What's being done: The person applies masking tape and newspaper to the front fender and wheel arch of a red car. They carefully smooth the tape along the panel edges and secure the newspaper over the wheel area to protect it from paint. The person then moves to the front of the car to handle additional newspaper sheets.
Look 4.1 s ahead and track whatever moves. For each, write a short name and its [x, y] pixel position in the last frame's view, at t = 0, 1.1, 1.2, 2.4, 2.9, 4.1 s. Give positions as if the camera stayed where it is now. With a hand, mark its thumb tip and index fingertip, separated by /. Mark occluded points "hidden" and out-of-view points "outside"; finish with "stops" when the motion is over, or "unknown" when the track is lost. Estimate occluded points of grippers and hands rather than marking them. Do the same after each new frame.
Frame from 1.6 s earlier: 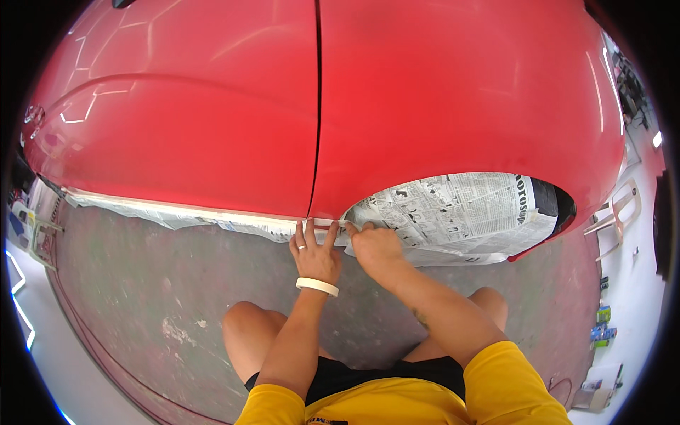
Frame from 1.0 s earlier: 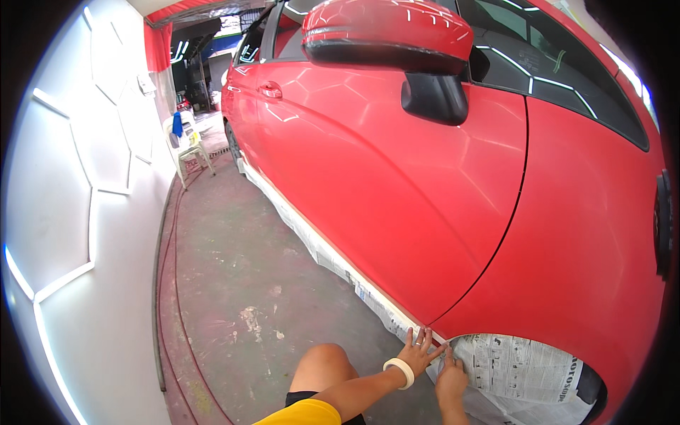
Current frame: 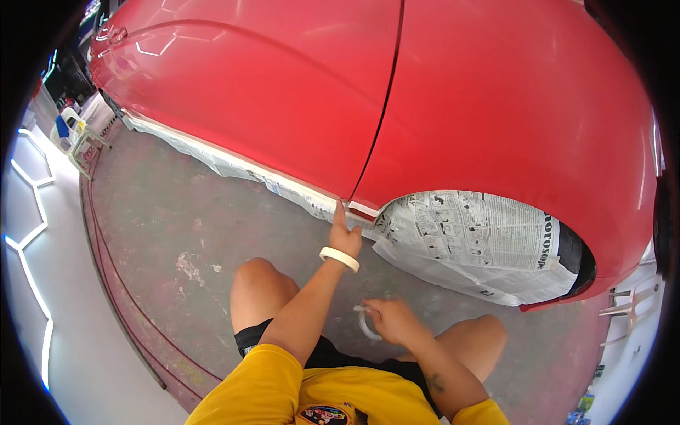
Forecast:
masking tape roll: [369, 322] [377, 317] [378, 314] [367, 261] [380, 275] [374, 258]
left hand: [357, 228]/[336, 201] [376, 243]/[352, 208] [375, 243]/[352, 207] [353, 253]/[353, 245] [363, 241]/[343, 204] [345, 226]/[343, 226]
right hand: [369, 309]/[364, 302] [380, 309]/[374, 298] [381, 308]/[375, 298] [371, 269]/[367, 261] [382, 282]/[382, 274] [373, 261]/[370, 249]

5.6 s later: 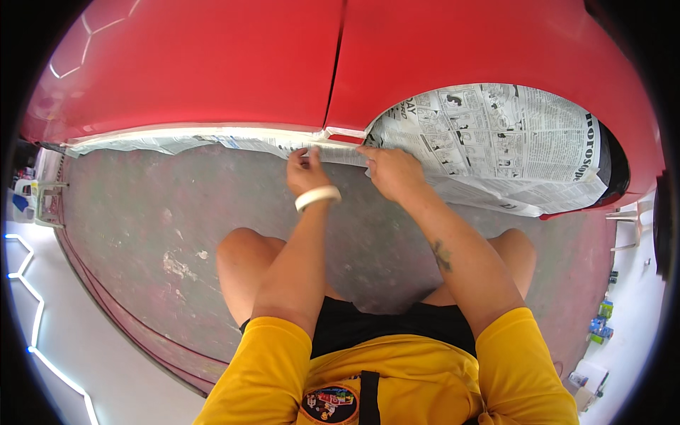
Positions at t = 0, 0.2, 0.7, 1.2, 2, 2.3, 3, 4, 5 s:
masking tape roll: hidden hidden hidden [381, 185] [350, 182] [362, 183] hidden hidden [366, 225]
left hand: [318, 149]/[304, 150] [348, 164]/[320, 137] [356, 152]/[317, 137] [357, 146]/[316, 137] [336, 174]/[331, 164] [330, 155]/[327, 154] [326, 137]/[318, 137] [363, 146]/[321, 136] [364, 148]/[322, 139]
right hand: [372, 162]/[363, 150] [371, 166]/[365, 152] [377, 174]/[367, 149] [378, 200]/[374, 182] [357, 191]/[351, 180] [361, 188]/[355, 173] [374, 164]/[368, 151] [377, 162]/[373, 145] [366, 214]/[362, 206]

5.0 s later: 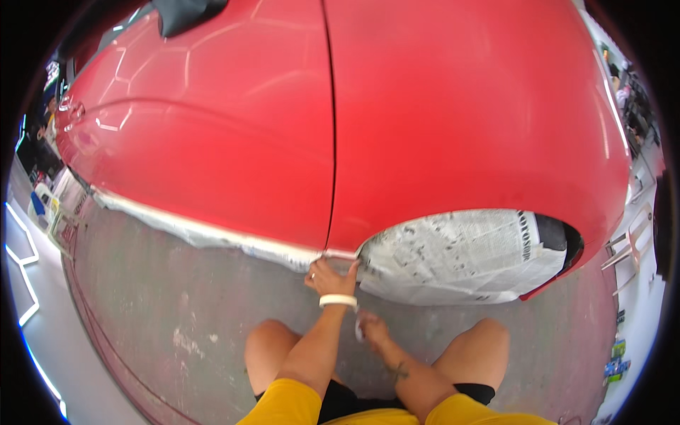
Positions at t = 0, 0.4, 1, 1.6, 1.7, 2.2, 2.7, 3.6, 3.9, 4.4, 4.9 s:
masking tape roll: [360, 328] [368, 308] [369, 296] [369, 284] hidden hidden hidden hidden [368, 332] [357, 301] [363, 301]
left hand: [356, 266]/[324, 258] [341, 271]/[319, 255] [355, 286]/[353, 278] [330, 270]/[329, 269] [331, 266]/[329, 264] [327, 259]/[323, 258] [320, 262]/[319, 265] [353, 263]/[345, 269] [355, 262]/[345, 266] [342, 288]/[336, 285] [351, 293]/[347, 292]
right hand: [360, 319]/[357, 313] [370, 312]/[374, 302] [372, 300]/[369, 295] [368, 295]/[359, 284] [372, 287]/[363, 275] [367, 275]/[362, 269] [367, 279]/[361, 263] [361, 275]/[357, 268] [363, 324]/[361, 322] [363, 299]/[356, 296] [362, 299]/[364, 306]

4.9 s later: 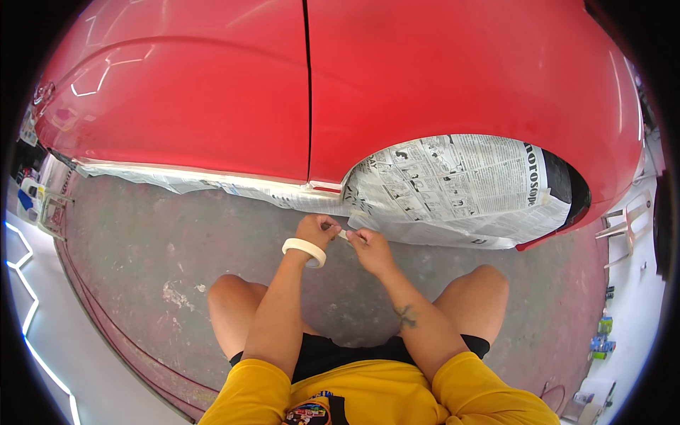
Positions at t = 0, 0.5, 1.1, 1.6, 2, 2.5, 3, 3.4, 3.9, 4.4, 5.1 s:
masking tape roll: [352, 237] [355, 249] [356, 228] [357, 231] [351, 242] [356, 240] [351, 251] [351, 254] [351, 259] [344, 218] [355, 229]
left hand: [338, 228]/[334, 227] [277, 215]/[275, 213] [317, 239]/[312, 243] [328, 242]/[325, 246] [337, 250]/[332, 244] [328, 253]/[323, 253] [310, 219]/[291, 206] [358, 214]/[320, 185] [355, 219]/[323, 187] [306, 217]/[304, 215] [324, 221]/[323, 222]
right hand: [350, 235]/[352, 242] [357, 243]/[358, 252] [349, 235]/[350, 232] [353, 238]/[353, 238] [348, 249]/[349, 247] [352, 243]/[351, 245] [350, 254]/[351, 255] [351, 258]/[350, 253] [347, 253]/[345, 252] [349, 221]/[346, 224] [351, 226]/[350, 219]

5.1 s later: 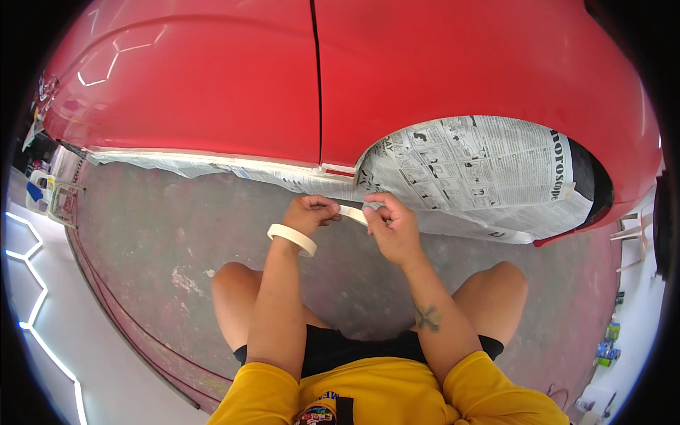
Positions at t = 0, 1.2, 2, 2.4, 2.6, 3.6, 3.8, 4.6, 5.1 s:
masking tape roll: [370, 216] [356, 217] [351, 225] hidden hidden [367, 190] [367, 197] [379, 221] [369, 226]
left hand: [337, 207]/[337, 208] [326, 187]/[325, 183] [326, 175]/[322, 172] [325, 173]/[317, 171] [311, 170]/[306, 172] [336, 203]/[319, 170] [337, 204]/[320, 170] [370, 225]/[367, 209] [371, 236]/[360, 221]
right hand: [365, 213]/[365, 205] [354, 187]/[358, 188] [352, 179]/[357, 178] [355, 177]/[361, 180] [365, 185]/[369, 188] [350, 177]/[356, 182] [350, 186]/[355, 182] [374, 235]/[373, 221] [368, 241]/[365, 229]

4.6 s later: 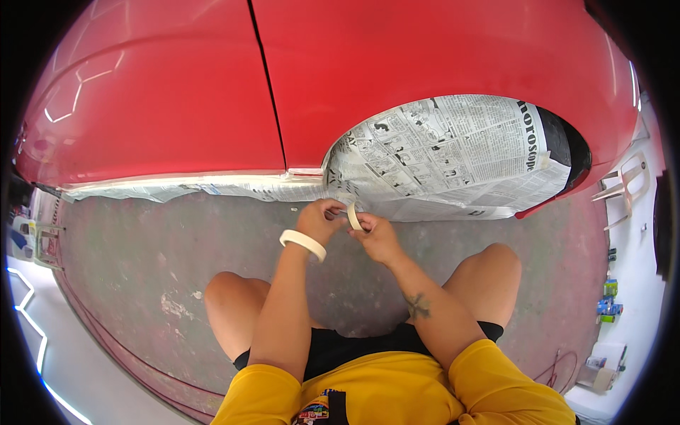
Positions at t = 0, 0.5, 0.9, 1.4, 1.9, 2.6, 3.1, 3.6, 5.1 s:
masking tape roll: [354, 218] [344, 224] [344, 227] [343, 224] [344, 227] [347, 231] [344, 216] [340, 223] [341, 232]
left hand: [345, 223]/[340, 208] [348, 234]/[334, 221] [329, 218]/[327, 217] [337, 230]/[328, 216] [319, 200]/[283, 179] [311, 195]/[287, 173] [325, 216]/[322, 205] [328, 211]/[324, 210] [303, 203]/[294, 201]
right hand: [351, 232]/[348, 219] [346, 240]/[341, 227] [342, 239]/[337, 226] [341, 232]/[337, 228] [343, 238]/[339, 229] [345, 240]/[343, 232] [341, 230]/[340, 219] [343, 229]/[337, 218] [334, 202]/[330, 207]

